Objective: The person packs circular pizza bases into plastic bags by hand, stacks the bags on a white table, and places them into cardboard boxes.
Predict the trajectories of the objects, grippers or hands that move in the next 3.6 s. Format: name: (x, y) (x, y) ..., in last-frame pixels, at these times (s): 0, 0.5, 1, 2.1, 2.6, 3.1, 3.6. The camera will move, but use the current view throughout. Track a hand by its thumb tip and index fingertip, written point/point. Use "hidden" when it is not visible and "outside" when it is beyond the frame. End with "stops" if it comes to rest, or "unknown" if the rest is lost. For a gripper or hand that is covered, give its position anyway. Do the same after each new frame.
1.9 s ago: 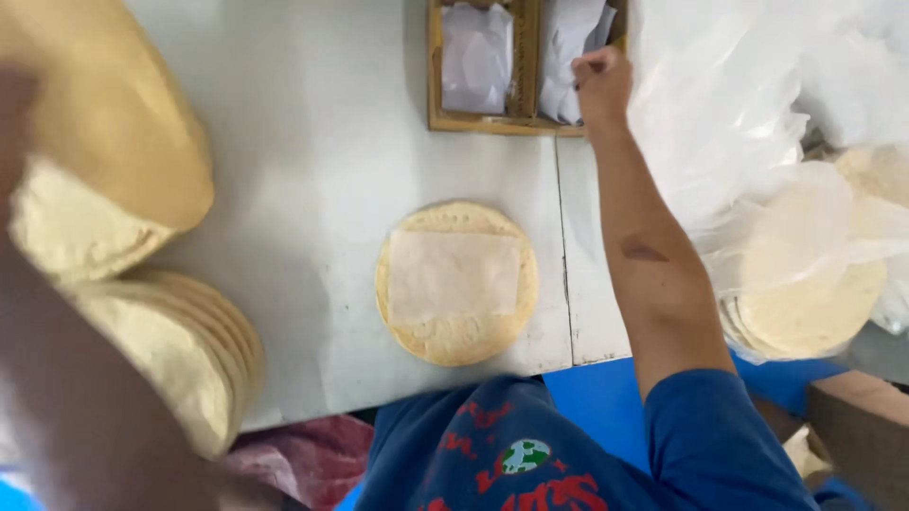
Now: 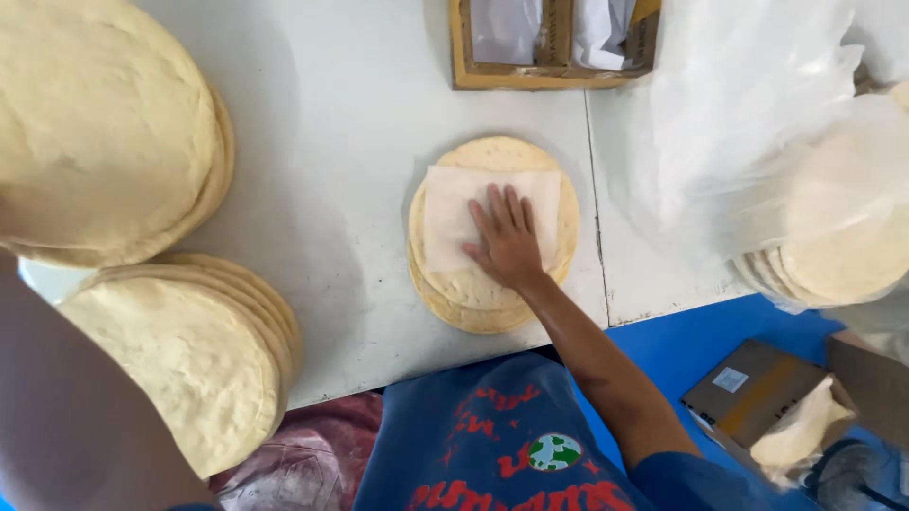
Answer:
round pizza base: hidden (330, 150) (467, 229) (451, 217) (451, 217) (451, 217) hidden
round pizza base: hidden (81, 138) (81, 138) (43, 111) (85, 117) (171, 129) (459, 218)
white paper sheet: hidden hidden hidden outside (444, 190) (433, 202) hidden
right hand: (465, 246)/(475, 202) (535, 230)/(537, 193) (518, 179)/(537, 148) outside (456, 229)/(453, 215) (490, 208)/(486, 216) (737, 212)/(723, 215)

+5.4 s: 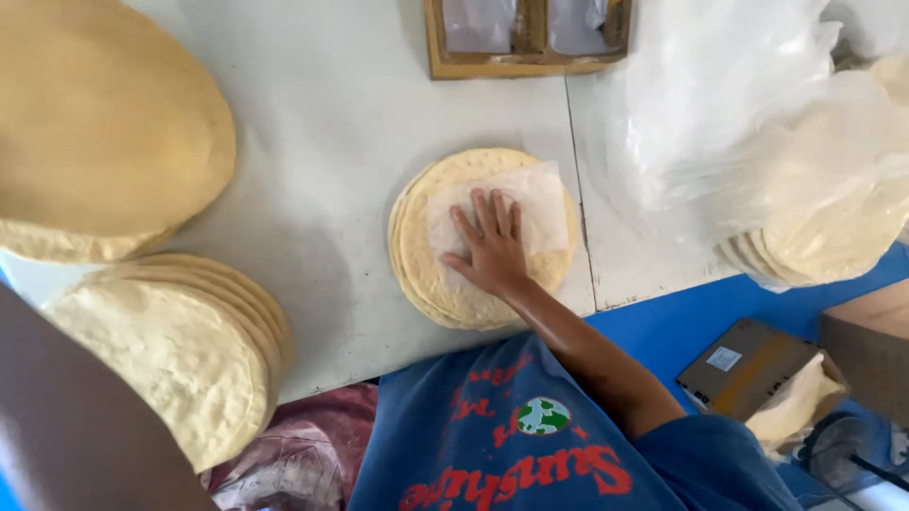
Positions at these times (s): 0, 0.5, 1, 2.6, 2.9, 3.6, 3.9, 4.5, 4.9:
round pizza base: hidden (524, 235) (476, 214) (507, 169) (507, 169) hidden hidden hidden hidden
round pizza base: hidden (88, 135) (88, 135) hidden outside (425, 173) (440, 181) stops
white paper sheet: hidden hidden hidden (459, 182) (481, 190) hidden hidden hidden hidden
right hand: (443, 257)/(455, 206) (606, 221)/(584, 207) (535, 190)/(561, 163) (429, 230)/(436, 169) (452, 213)/(468, 161) (500, 193)/(514, 188) (506, 189)/(512, 187) (516, 191)/(521, 187) (515, 192)/(519, 185)

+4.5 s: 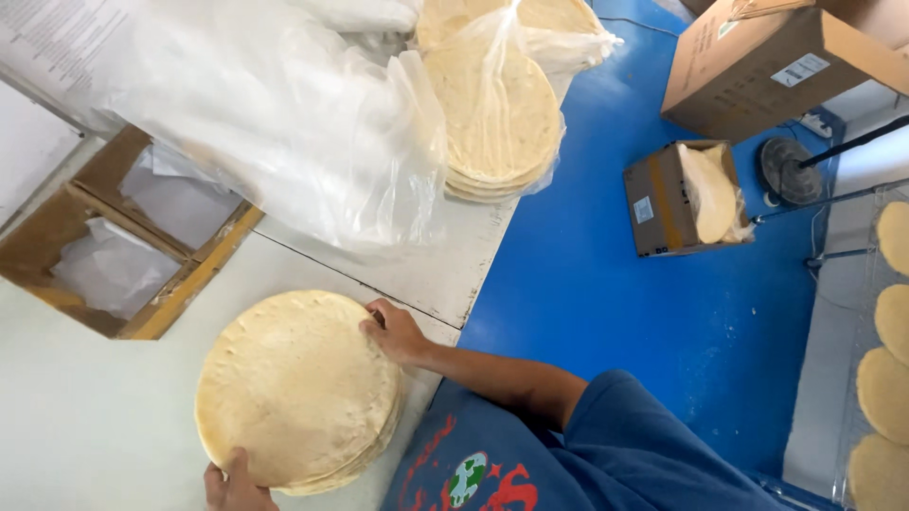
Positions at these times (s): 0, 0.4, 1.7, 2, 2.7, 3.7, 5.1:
round pizza base: (298, 387) (296, 392) (285, 356) (285, 356) (285, 356) hidden hidden
round pizza base: hidden hidden outside outside outside (278, 404) (242, 391)
white paper sheet: hidden hidden (197, 98) (127, 144) (269, 377) hidden hidden
left hand: (238, 453)/(229, 449) (242, 468)/(239, 444) outside unknown
right hand: (362, 324)/(368, 311) (361, 326)/(364, 313) (184, 132)/(191, 134) (151, 165)/(149, 155) (282, 415)/(250, 381) (281, 298)/(275, 275) (239, 424)/(211, 400)

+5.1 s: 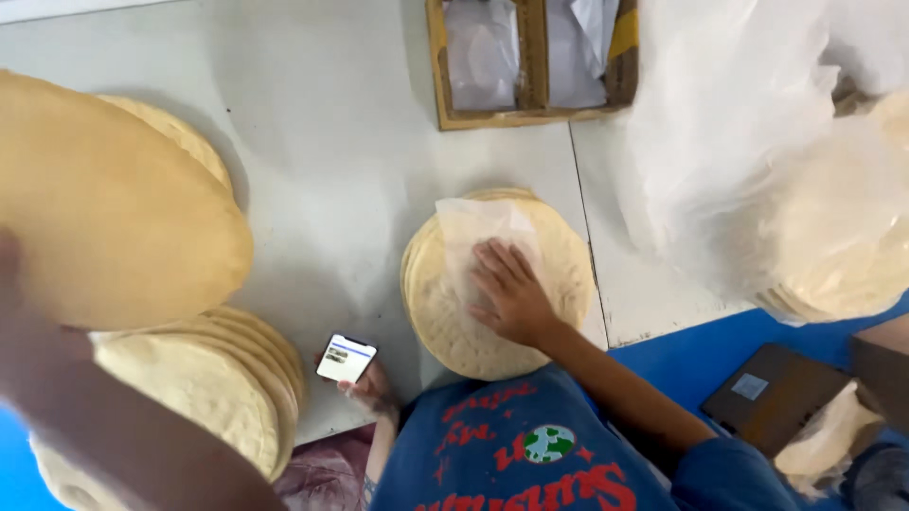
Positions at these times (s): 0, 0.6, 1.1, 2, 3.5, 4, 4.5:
round pizza base: (114, 206) (459, 292) (472, 314) (531, 297) (558, 284) stops
white paper sheet: hidden hidden hidden hidden (635, 83) (524, 264) (516, 280)
left hand: (24, 245)/(27, 235) (468, 330)/(437, 293) (380, 293)/(372, 269) (432, 276)/(400, 252) unknown
right hand: (472, 305)/(474, 269) (538, 292)/(545, 266) (568, 299)/(572, 276) (606, 250)/(580, 244) (639, 124)/(645, 123) (513, 299)/(520, 262) (484, 290)/(508, 246)

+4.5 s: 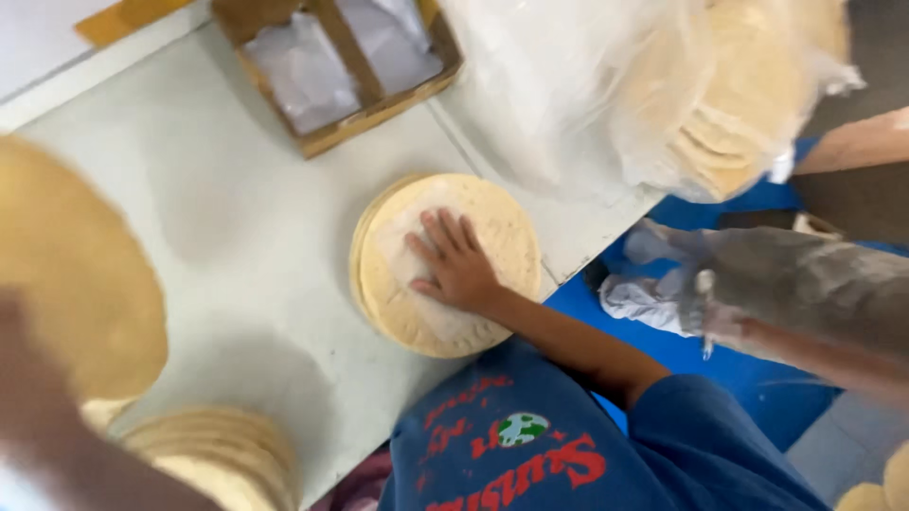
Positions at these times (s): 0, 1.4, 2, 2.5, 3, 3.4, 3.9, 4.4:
stack of pizza bases: hidden hidden (433, 279) (443, 259) stops
right hand: (414, 286)/(412, 236) (504, 228)/(482, 232) (510, 232)/(496, 235) (524, 214)/(512, 213) (517, 210)/(500, 212) stops

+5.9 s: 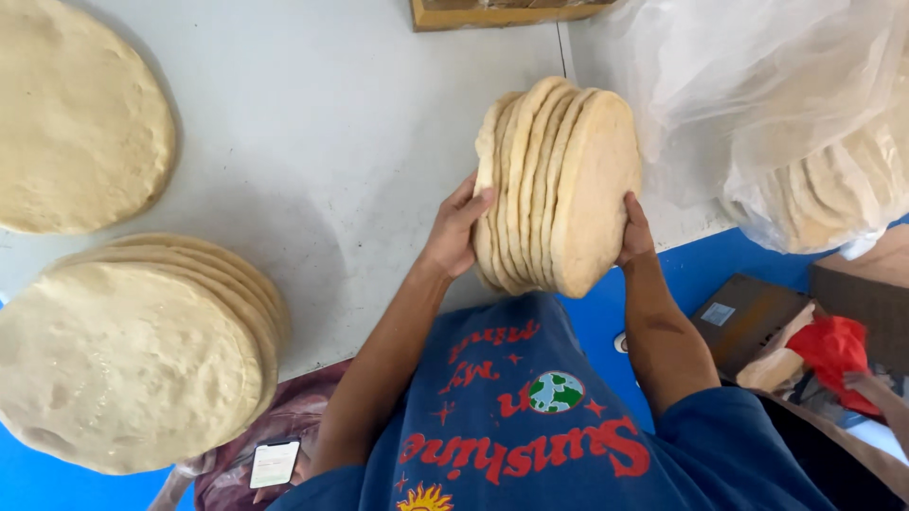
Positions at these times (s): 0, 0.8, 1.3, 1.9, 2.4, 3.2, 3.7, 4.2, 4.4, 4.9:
stack of pizza bases: (555, 187) (534, 193) (511, 187) (484, 187) (487, 183) (494, 197) (487, 201) (494, 198) stops
left hand: (490, 190)/(502, 167) (442, 186)/(433, 159) (459, 207)/(437, 179) (484, 219)/(461, 184) (439, 204)/(413, 182) (429, 206)/(431, 193) (441, 213)/(430, 193) (418, 211)/(411, 191) (409, 224)/(406, 204) (436, 217)/(430, 216)
right hand: (628, 194)/(597, 188) (611, 203)/(591, 197) (608, 188)/(609, 166) (518, 170)/(511, 114) (480, 183)/(459, 145) (444, 191)/(461, 166) (453, 187)/(465, 176) (425, 188)/(443, 175) stops

